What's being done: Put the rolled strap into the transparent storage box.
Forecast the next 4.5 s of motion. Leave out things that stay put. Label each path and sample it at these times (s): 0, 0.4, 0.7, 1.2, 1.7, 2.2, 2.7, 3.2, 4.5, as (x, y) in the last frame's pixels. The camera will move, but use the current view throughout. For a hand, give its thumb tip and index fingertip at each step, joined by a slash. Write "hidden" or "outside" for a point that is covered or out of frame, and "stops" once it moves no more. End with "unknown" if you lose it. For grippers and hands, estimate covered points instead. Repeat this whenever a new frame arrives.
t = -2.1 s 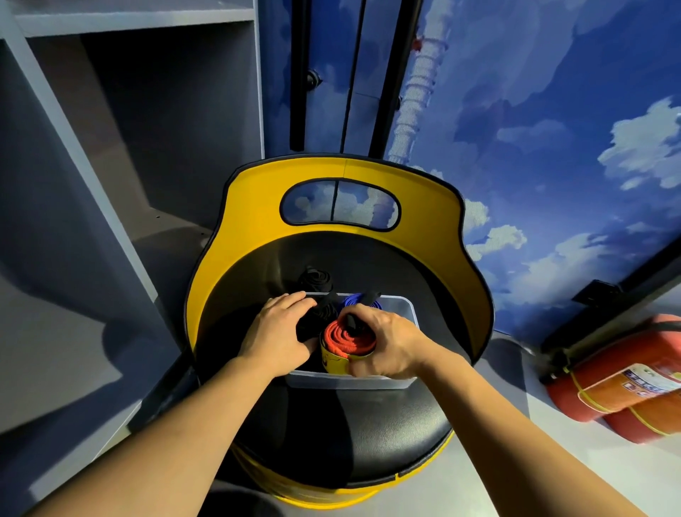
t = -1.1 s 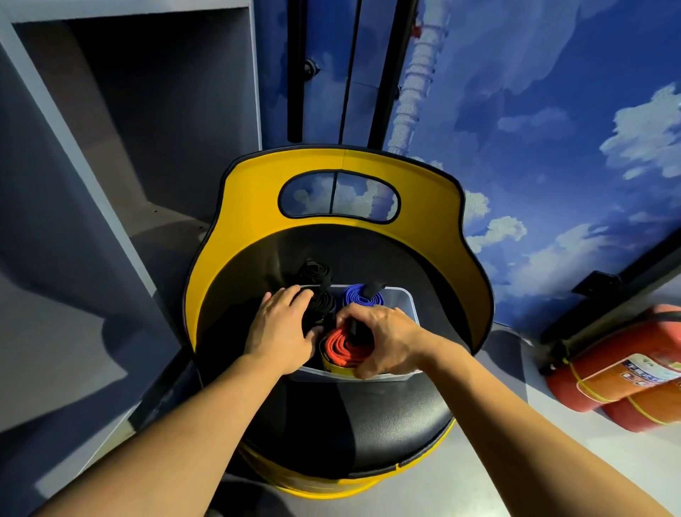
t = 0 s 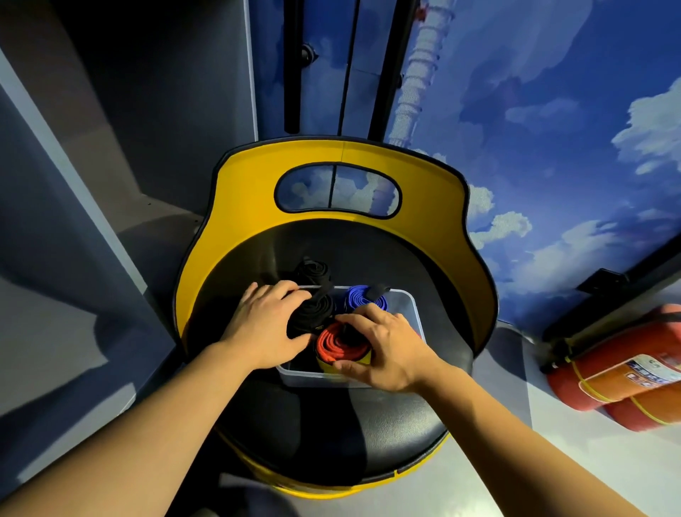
red and yellow rolled strap: (340, 346) (341, 351) (341, 351) (343, 350) (341, 350) (350, 357) stops
black rolled strap: (312, 272) (312, 272) (312, 272) (312, 272) (312, 272) (312, 272) (310, 272) (310, 243) (438, 259)
left hand: (313, 329)/(310, 287) (309, 331)/(309, 297) (314, 326)/(308, 301) (302, 317)/(298, 308) (302, 320)/(295, 313) (321, 306)/(318, 286) (289, 267)/(292, 263) (291, 250)/(296, 232) (347, 289)/(367, 278)
right hand: (335, 365)/(337, 314) (344, 371)/(352, 343) (352, 362)/(353, 346) (353, 349)/(352, 340) (347, 347)/(347, 343) (354, 313)/(350, 312) (332, 274)/(327, 260) (322, 259)/(323, 221) (427, 270)/(452, 233)

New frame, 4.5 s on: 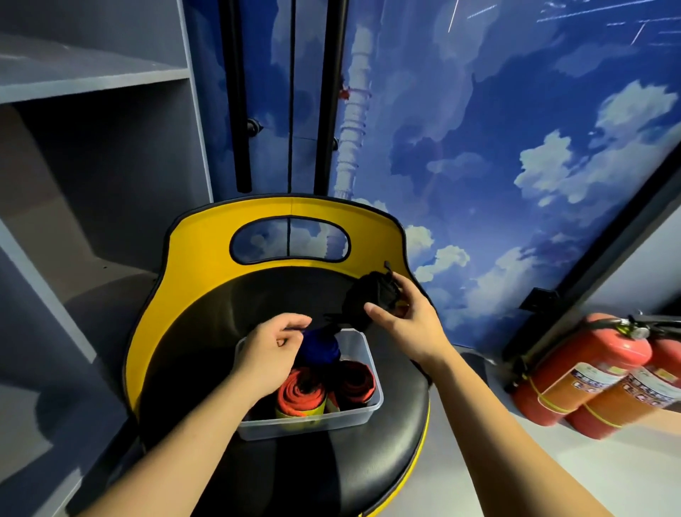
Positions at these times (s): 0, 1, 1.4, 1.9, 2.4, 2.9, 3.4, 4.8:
black rolled strap: (375, 297) (364, 328) (369, 325) (363, 330) (350, 337) (348, 342) (343, 347) (342, 353)
left hand: (297, 334)/(314, 321) (335, 351)/(341, 336) (334, 357)/(343, 351) (334, 358)/(341, 353) (330, 358)/(334, 350) (338, 368)/(339, 352) (334, 367)/(330, 327) (326, 364)/(319, 331)
right hand: (366, 308)/(385, 273) (354, 336)/(373, 302) (363, 323)/(380, 309) (354, 331)/(372, 312) (342, 345)/(352, 315) (345, 351)/(349, 313) (349, 353)/(352, 325) (336, 366)/(341, 334)

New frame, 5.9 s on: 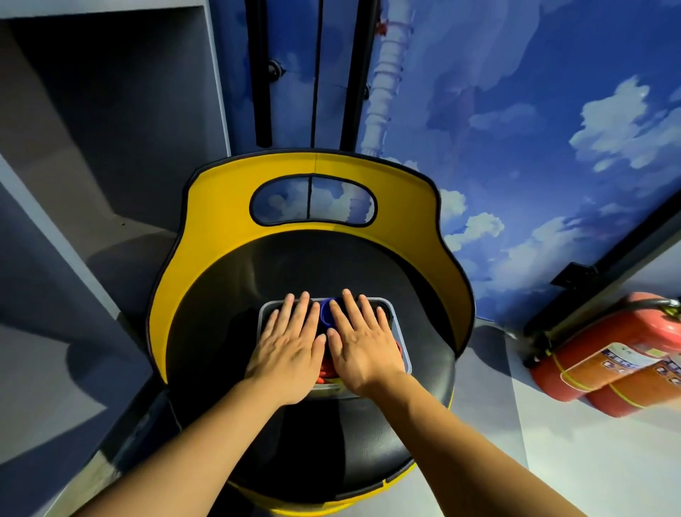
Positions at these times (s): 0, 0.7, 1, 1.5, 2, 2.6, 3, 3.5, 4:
clear lid with blue rim: hidden outside outside outside outside outside outside (327, 165) (393, 207)
left hand: (320, 333)/(313, 297) (314, 360)/(307, 319) (281, 382)/(276, 312) unknown
right hand: (331, 327)/(334, 296) (356, 357)/(360, 309) (337, 385)/(336, 317) unknown

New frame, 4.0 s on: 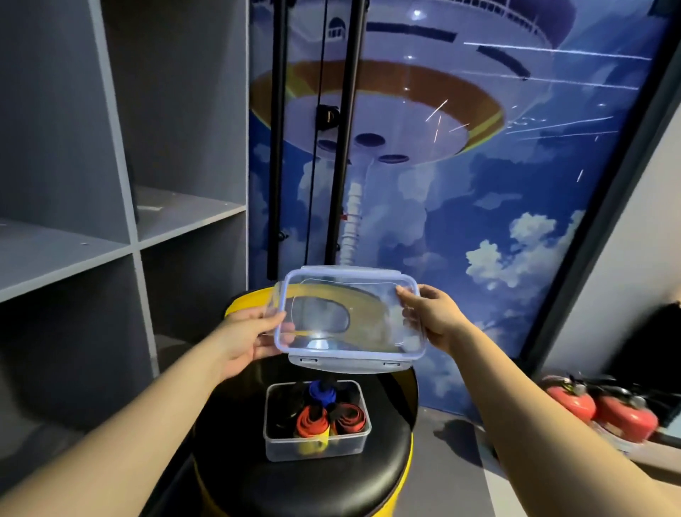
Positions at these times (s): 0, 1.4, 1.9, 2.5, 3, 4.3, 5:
clear lid with blue rim: (349, 318) (321, 400) (319, 416) (318, 419) stops
left hand: (283, 318)/(287, 317) (277, 385)/(276, 383) (275, 405)/(268, 392) (270, 412)/(263, 395) (268, 413)/(264, 387) (266, 395)/(271, 384) (310, 452)/(313, 401)
right hand: (397, 290)/(400, 297) (367, 381)/(359, 381) (366, 394)/(362, 388) (362, 402)/(359, 392) (359, 401)/(358, 391) (349, 395)/(351, 381) (344, 404)/(352, 384)

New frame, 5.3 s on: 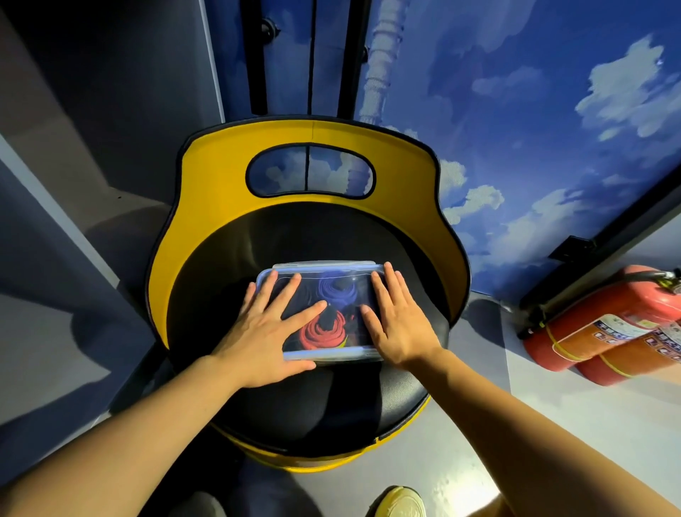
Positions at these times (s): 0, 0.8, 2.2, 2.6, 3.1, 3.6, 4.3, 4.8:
left hand: (315, 361)/(322, 298) (314, 357)/(322, 300) (255, 276)/(259, 273) (259, 274)/(261, 272) (264, 272)/(265, 272) (264, 271)/(264, 272) (259, 274)/(261, 278) (295, 322)/(266, 286)
right hand: (365, 306)/(378, 273) (357, 350)/(360, 298) (389, 271)/(385, 273) (387, 274)/(382, 271) (386, 273)/(385, 275) (388, 271)/(388, 283) (390, 268)/(396, 297) (377, 311)/(389, 292)

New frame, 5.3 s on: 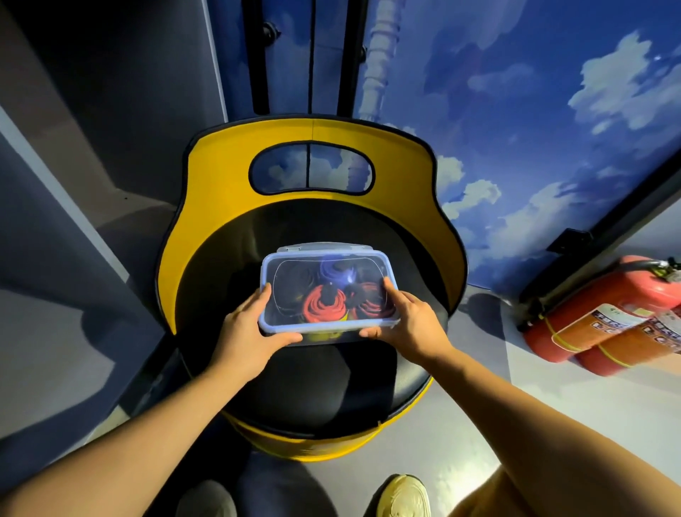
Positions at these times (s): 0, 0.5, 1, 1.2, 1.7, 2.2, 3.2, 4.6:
transparent storage box: (329, 300) (325, 294) (327, 294) (332, 295) (332, 288) (312, 288) (321, 280) (321, 280)
clear lid with blue rim: (328, 289) (325, 283) (326, 285) (331, 285) (332, 281) (312, 280) (322, 271) (321, 272)
left hand: (300, 336)/(266, 282) (285, 284)/(273, 258) (296, 312)/(295, 279) (304, 326)/(317, 309) (303, 305)/(296, 274) (315, 329)/(333, 310) (281, 313)/(266, 281) (276, 313)/(288, 279)
right hand: (362, 334)/(386, 277) (350, 327)/(367, 279) (348, 320)/(339, 301) (378, 293)/(368, 285) (332, 342)/(338, 290) (372, 306)/(363, 292) (369, 307)/(371, 274) (365, 309)/(363, 281)

